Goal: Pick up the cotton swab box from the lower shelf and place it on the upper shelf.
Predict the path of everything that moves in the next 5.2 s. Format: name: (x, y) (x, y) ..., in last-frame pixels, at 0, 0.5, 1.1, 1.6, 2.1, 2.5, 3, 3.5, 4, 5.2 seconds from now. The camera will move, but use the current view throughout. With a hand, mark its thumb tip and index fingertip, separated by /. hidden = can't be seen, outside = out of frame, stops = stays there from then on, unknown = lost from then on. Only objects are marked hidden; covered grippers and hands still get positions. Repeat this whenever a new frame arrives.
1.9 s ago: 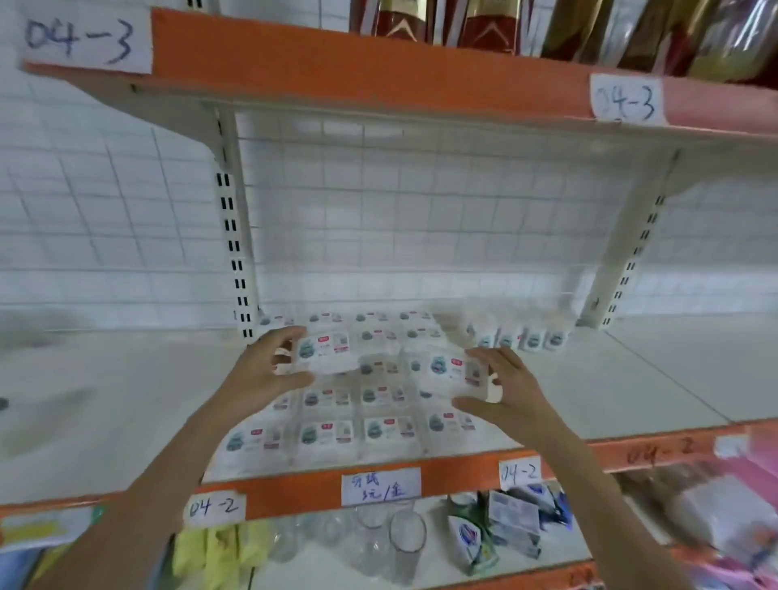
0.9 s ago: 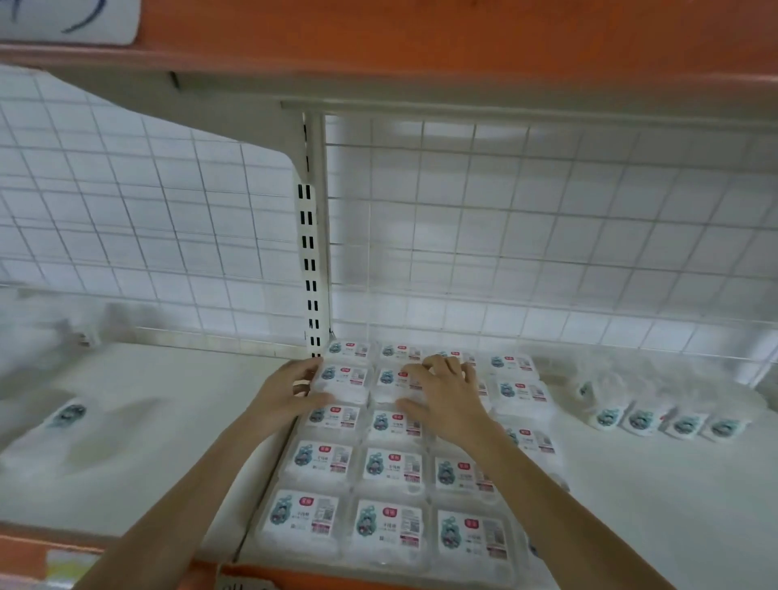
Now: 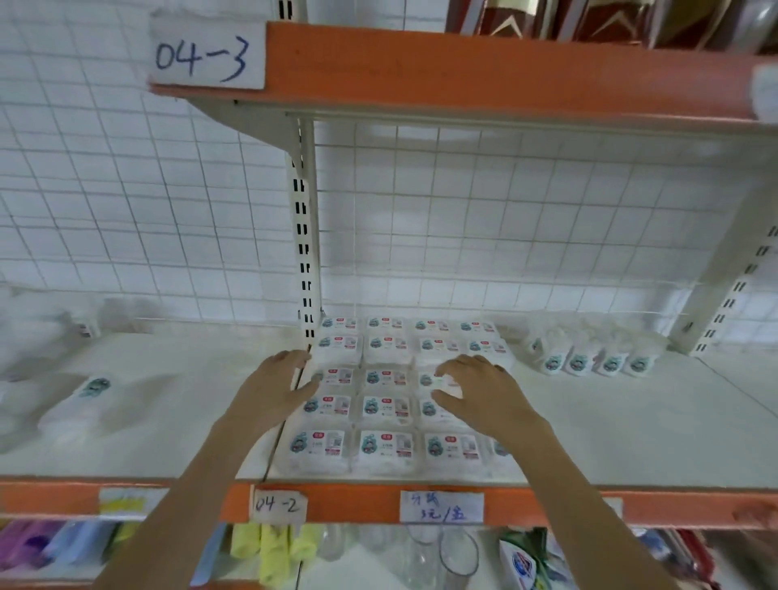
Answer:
left hand: (318, 379)/(311, 352) outside outside outside outside outside outside outside outside outside
right hand: (433, 384)/(434, 363) outside outside outside outside outside outside outside outside outside

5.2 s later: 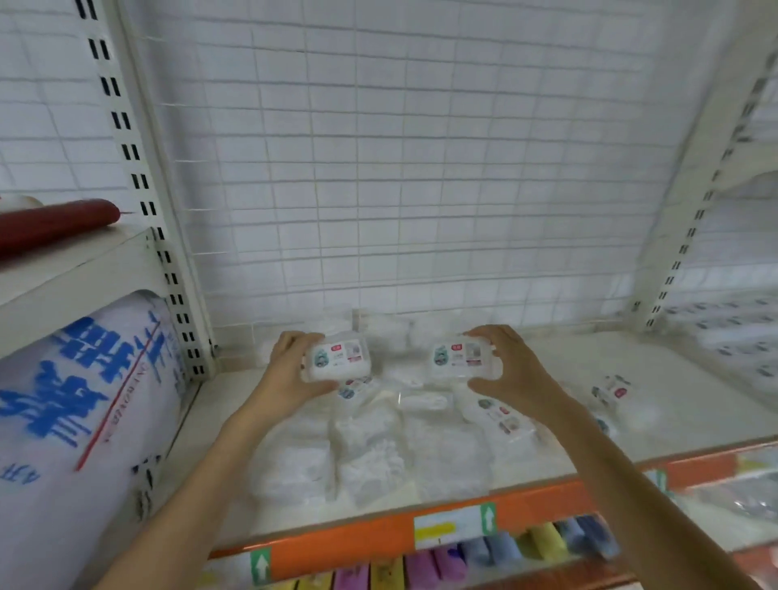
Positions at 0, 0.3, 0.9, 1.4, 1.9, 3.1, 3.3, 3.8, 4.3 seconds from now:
clear rectangular cotton swab box: (337, 358) (525, 416) outside outside outside outside outside outside outside
clear rectangular cotton swab box: (461, 358) (687, 444) outside outside outside outside outside outside outside
left hand: (333, 389)/(323, 341) (531, 455)/(512, 389) outside outside outside outside outside outside outside
right hand: (469, 383)/(465, 333) (699, 487)/(708, 420) outside outside outside outside outside outside outside

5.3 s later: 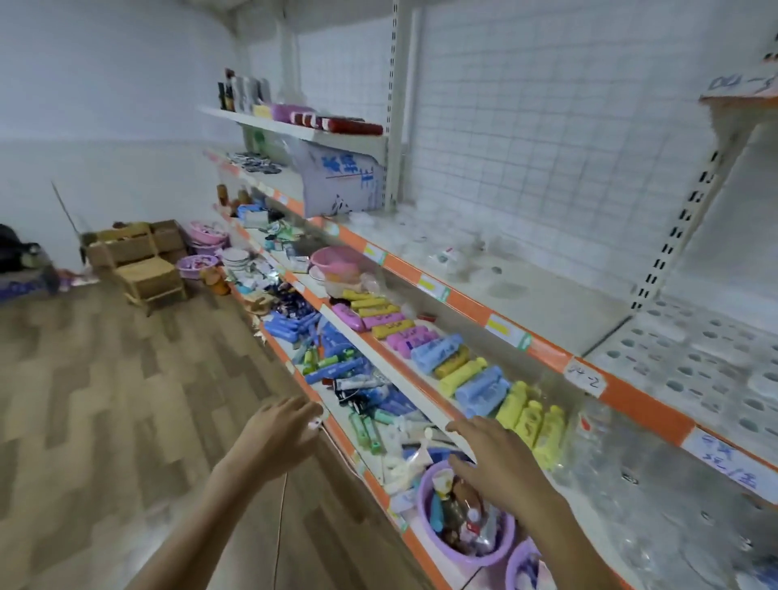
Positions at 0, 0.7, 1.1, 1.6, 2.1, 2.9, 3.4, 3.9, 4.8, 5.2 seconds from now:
small round cotton swab container: hidden hidden (442, 261) (451, 249) (432, 211) (434, 215) (462, 241) (486, 383) outside outside
small round cotton swab container: hidden (426, 238) (444, 241) (467, 239) (453, 216) (447, 216) (465, 249) (470, 435) outside outside
left hand: (323, 435)/(324, 413) (331, 277)/(338, 264) (416, 255)/(425, 238) (440, 252)/(457, 237) (428, 210)/(448, 206) (440, 208)/(448, 206) (470, 229)/(480, 231) (498, 376)/(511, 377) outside outside
right hand: (444, 446)/(441, 413) (427, 284)/(430, 271) (447, 246)/(455, 240) (462, 248)/(470, 246) (458, 213)/(460, 217) (455, 208)/(459, 213) (478, 238)/(488, 248) (490, 421)/(518, 445) outside outside

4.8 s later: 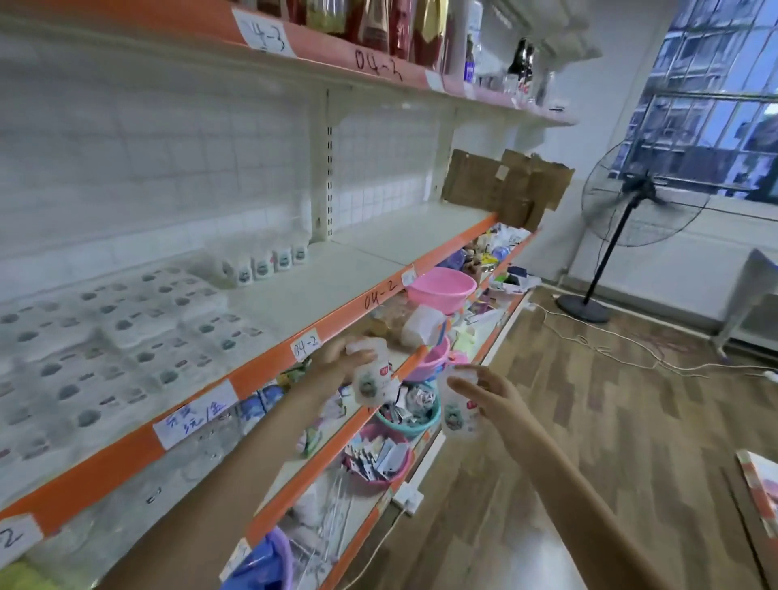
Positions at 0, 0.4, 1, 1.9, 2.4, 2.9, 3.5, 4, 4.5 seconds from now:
small round cotton swab container: (371, 372) (337, 286) (300, 260) (302, 254) (298, 256) (297, 259) (297, 259) (297, 259) hidden
small round cotton swab container: (459, 400) (393, 293) (327, 254) (312, 252) (312, 253) (310, 254) (310, 254) (310, 254) hidden
left hand: (382, 351)/(373, 342) (349, 273)/(332, 261) (305, 256)/(288, 246) (312, 246)/(288, 239) (304, 251)/(284, 241) (309, 263)/(294, 259) (416, 362)/(393, 372) outside unknown
right hand: (448, 383)/(451, 370) (392, 278)/(390, 269) (332, 242)/(324, 235) (315, 242)/(316, 232) (315, 244)/(316, 234) (355, 250)/(347, 240) (446, 331)/(436, 321) (418, 455)/(392, 455) outside

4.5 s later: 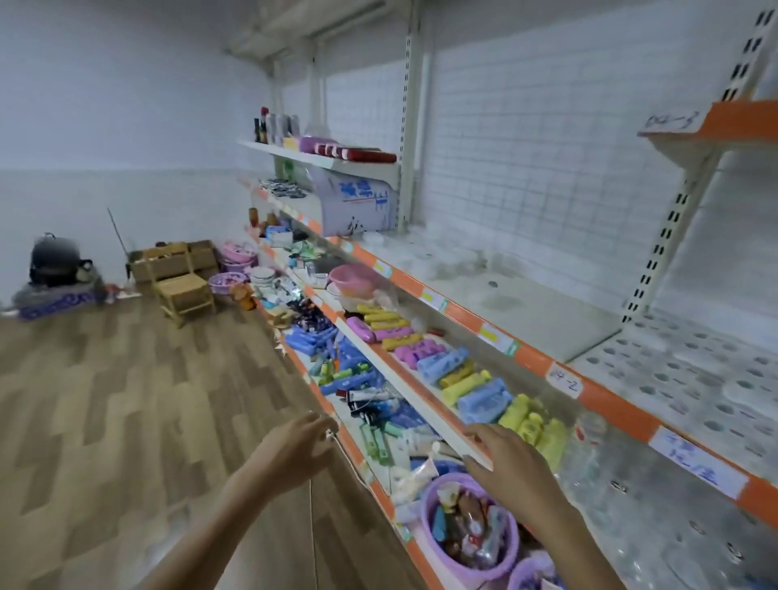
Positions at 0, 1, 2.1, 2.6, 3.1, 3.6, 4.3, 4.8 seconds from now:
clear rectangular cotton swab box: hidden hidden (439, 249) (442, 245) (446, 251) (447, 250) (455, 257) (484, 384)
clear rectangular cotton swab box: hidden hidden (458, 256) (463, 253) (464, 258) (463, 256) (483, 295) (496, 492)
left hand: (337, 441)/(344, 422) (401, 246)/(404, 241) (441, 256)/(444, 253) (441, 235)/(443, 239) (437, 253)/(448, 243) (439, 253)/(449, 241) (443, 263)/(464, 250) (461, 381)/(510, 380)
right hand: (462, 451)/(459, 426) (462, 248)/(464, 239) (459, 261)/(466, 253) (476, 250)/(470, 249) (456, 260)/(475, 255) (454, 260)/(475, 252) (473, 308)/(497, 288) (466, 501)/(513, 499)

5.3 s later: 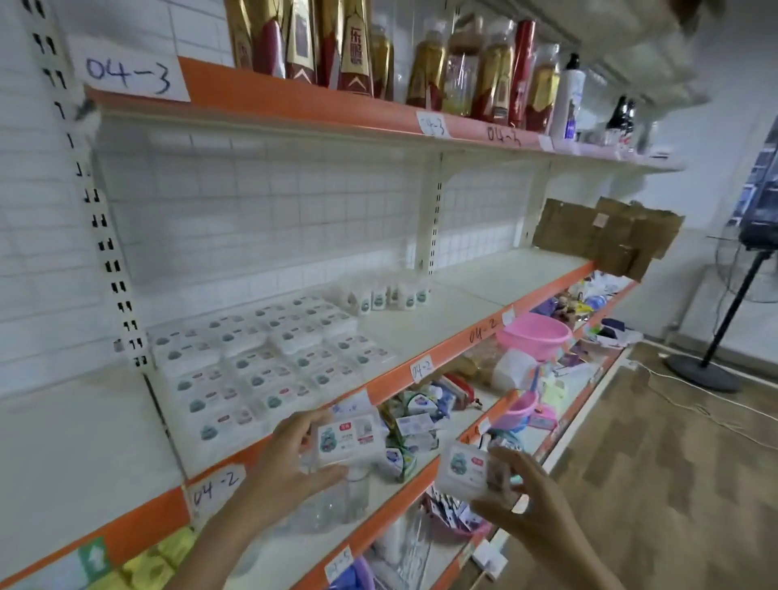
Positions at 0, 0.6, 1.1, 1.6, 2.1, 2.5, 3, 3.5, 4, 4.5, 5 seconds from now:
clear rectangular cotton swab box: (348, 439) (219, 348) (193, 372) (202, 368) (198, 370) (197, 371) (197, 371) (197, 371) hidden hidden hidden
clear rectangular cotton swab box: (475, 473) (306, 328) (251, 350) (255, 348) (250, 348) (256, 349) (256, 349) hidden hidden hidden hidden
left hand: (349, 466)/(337, 415) (225, 367)/(203, 336) (200, 387)/(170, 359) (205, 388)/(183, 362) (202, 389)/(170, 366) (203, 373)/(173, 354) (319, 565)/(300, 548) unknown
right hand: (466, 525)/(477, 457) (311, 348)/(306, 312) (257, 360)/(244, 332) (262, 354)/(246, 334) (262, 351)/(247, 331) (293, 335)/(280, 318) (440, 484)/(420, 454) outside unknown

